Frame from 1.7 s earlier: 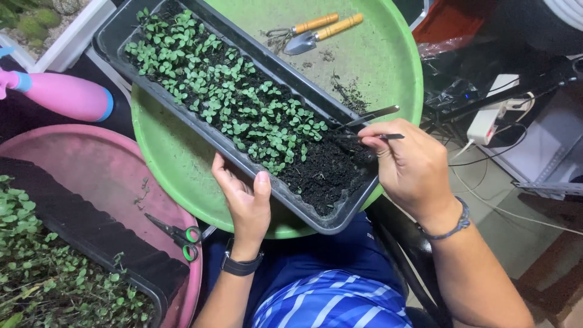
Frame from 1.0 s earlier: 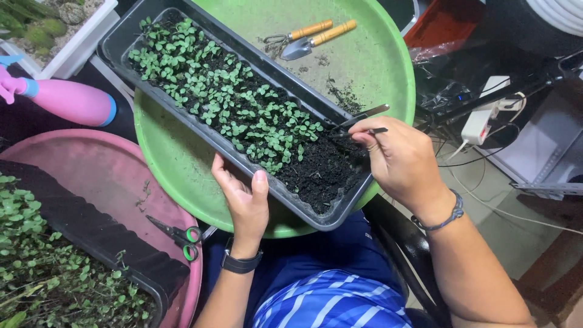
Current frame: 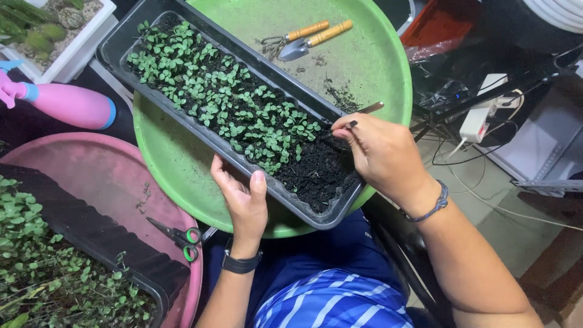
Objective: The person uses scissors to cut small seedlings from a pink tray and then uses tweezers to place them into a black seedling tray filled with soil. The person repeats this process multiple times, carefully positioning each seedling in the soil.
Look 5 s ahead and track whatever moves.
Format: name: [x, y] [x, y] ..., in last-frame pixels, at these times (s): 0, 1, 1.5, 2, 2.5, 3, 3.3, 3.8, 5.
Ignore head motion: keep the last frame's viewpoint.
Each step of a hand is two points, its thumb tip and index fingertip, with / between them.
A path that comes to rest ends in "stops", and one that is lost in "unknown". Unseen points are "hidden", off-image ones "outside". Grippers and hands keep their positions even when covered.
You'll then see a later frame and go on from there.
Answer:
green and black scissors: [179, 238] [179, 238] [179, 238] [179, 238] [179, 238] [179, 238] [179, 238] hidden [152, 207]
thin metal stick: [344, 128] [323, 125] [325, 125] [326, 125] [323, 125] [323, 125] hidden hidden hidden
left hand: [260, 173]/[223, 151] [259, 172]/[223, 152] [257, 171]/[220, 152] [256, 170]/[220, 151] [257, 171]/[221, 152] [259, 177]/[221, 154] [202, 309]/[202, 284] outside [61, 264]/[49, 269]
right hand: [334, 128]/[331, 131] [325, 132]/[319, 122] [324, 134]/[333, 127] [316, 134]/[330, 128] [309, 131]/[329, 101] [357, 148]/[373, 140] [257, 255]/[259, 252] [169, 257]/[180, 248] [167, 223]/[169, 204]

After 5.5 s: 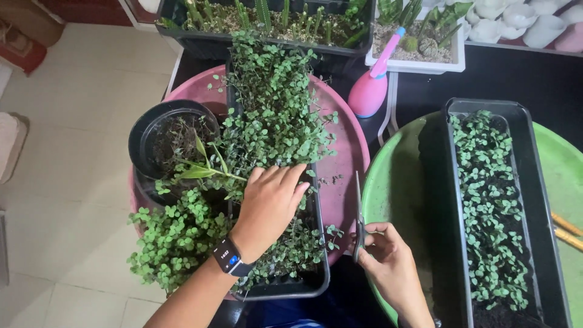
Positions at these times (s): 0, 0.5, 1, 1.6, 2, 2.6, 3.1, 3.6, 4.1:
green and black scissors: [359, 223] [354, 228] [352, 227] [356, 222] [349, 224] [344, 221] stops
small green seedling cutting: hidden hidden hidden [297, 169] [294, 172] [294, 175] stops
left hand: [308, 185]/[304, 165] [308, 186]/[311, 170] [308, 189]/[315, 177] [299, 185]/[300, 156] [297, 184]/[291, 185] [299, 180]/[300, 174] stops

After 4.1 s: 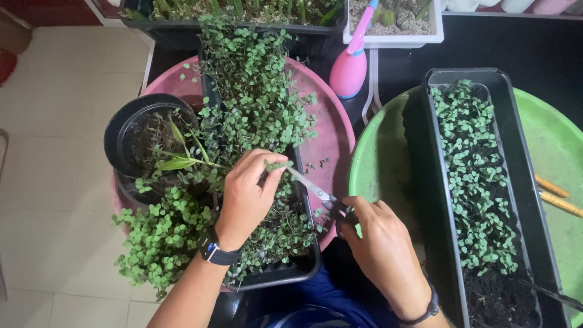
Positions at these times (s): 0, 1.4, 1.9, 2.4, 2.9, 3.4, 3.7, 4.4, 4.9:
green and black scissors: [332, 202] hidden hidden [360, 242] stops
small green seedling cutting: [277, 165] [391, 247] [436, 275] outside outside [565, 298] [559, 294] [558, 293] [551, 285]
left hand: [281, 167]/[283, 161] [391, 249]/[405, 246] [448, 299]/[455, 285] outside outside [563, 294]/[563, 294] [556, 292]/[556, 291] [556, 291]/[552, 289] [553, 285]/[545, 284]
right hand: [343, 227]/[345, 206] [327, 234]/[325, 238] outside outside outside outside outside outside outside

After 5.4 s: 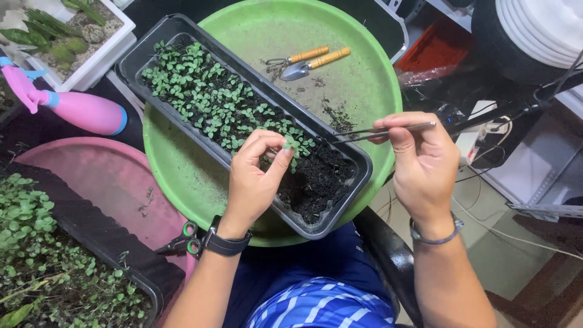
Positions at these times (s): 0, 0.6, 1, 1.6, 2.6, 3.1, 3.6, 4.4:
long metal tweezers: [381, 132] [380, 145] [390, 152] [381, 148] [379, 149] [382, 143] [388, 139] [353, 145]
thin metal stick: [322, 138] hidden hidden hidden hidden hidden [324, 147] [280, 149]
small green seedling cutting: [291, 147] [316, 153] [322, 146] [334, 149] [337, 152] [332, 151] [330, 149] [319, 148]
left hand: [290, 146]/[291, 148] [315, 160]/[305, 169] [316, 150]/[313, 158] [326, 154]/[323, 160] [329, 158]/[325, 163] [315, 140]/[321, 136] [323, 156]/[322, 153] [291, 148]/[286, 154]
right hand: [395, 126]/[383, 128] [380, 144]/[386, 137] [388, 150]/[400, 146] [374, 148]/[384, 143] [369, 149]/[378, 146] [376, 143]/[385, 141] [392, 134]/[400, 133] [346, 147]/[349, 143]

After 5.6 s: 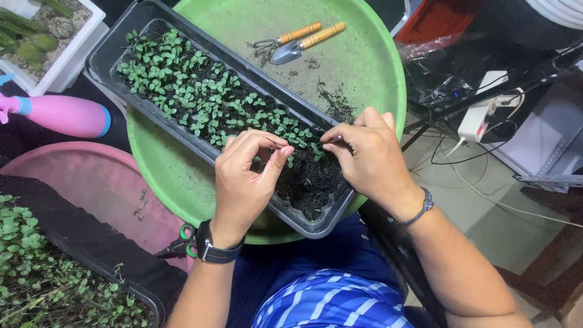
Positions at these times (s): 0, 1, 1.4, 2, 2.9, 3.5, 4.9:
long metal tweezers: [339, 138] [346, 143] [347, 142] [349, 140] [362, 140] [368, 137] [345, 145]
thin metal stick: [278, 147] [275, 147] [273, 145] [266, 140] [277, 132] [282, 131] [271, 131]
small green seedling cutting: [315, 149] [306, 147] [302, 138] [308, 142] [321, 148] [316, 139] [306, 140]
left hand: [291, 143]/[284, 151] [289, 144]/[282, 152] [287, 142]/[282, 149] [284, 136]/[281, 139] [295, 132]/[291, 132] [301, 132]/[297, 133] [288, 130]/[286, 130]
right hand: [325, 144]/[327, 143] [343, 141]/[341, 140] [344, 143]/[344, 141] [344, 142]/[346, 140] [360, 140]/[362, 135] [369, 133]/[373, 131] [343, 143]/[345, 145]

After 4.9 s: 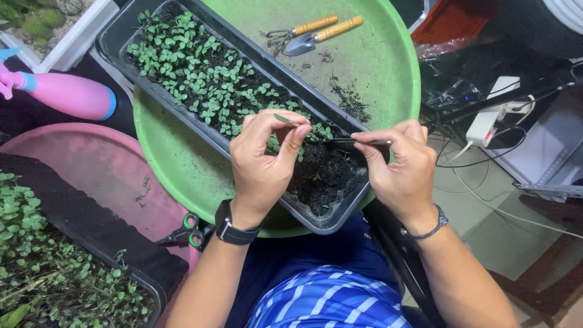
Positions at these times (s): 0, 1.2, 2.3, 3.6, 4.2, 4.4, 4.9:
long metal tweezers: [360, 141] [357, 138] [358, 140] [365, 154] [355, 156] [360, 153] [355, 152]
thin metal stick: [289, 122] [269, 124] [274, 124] stops
left hand: [307, 122]/[305, 122] [285, 121]/[280, 123] [292, 122]/[287, 125] stops
right hand: [357, 140]/[360, 142] [345, 139]/[350, 139] [358, 143]/[356, 142] [368, 156]/[371, 162] [355, 156]/[356, 157] [360, 150]/[360, 153] [353, 151]/[355, 154]

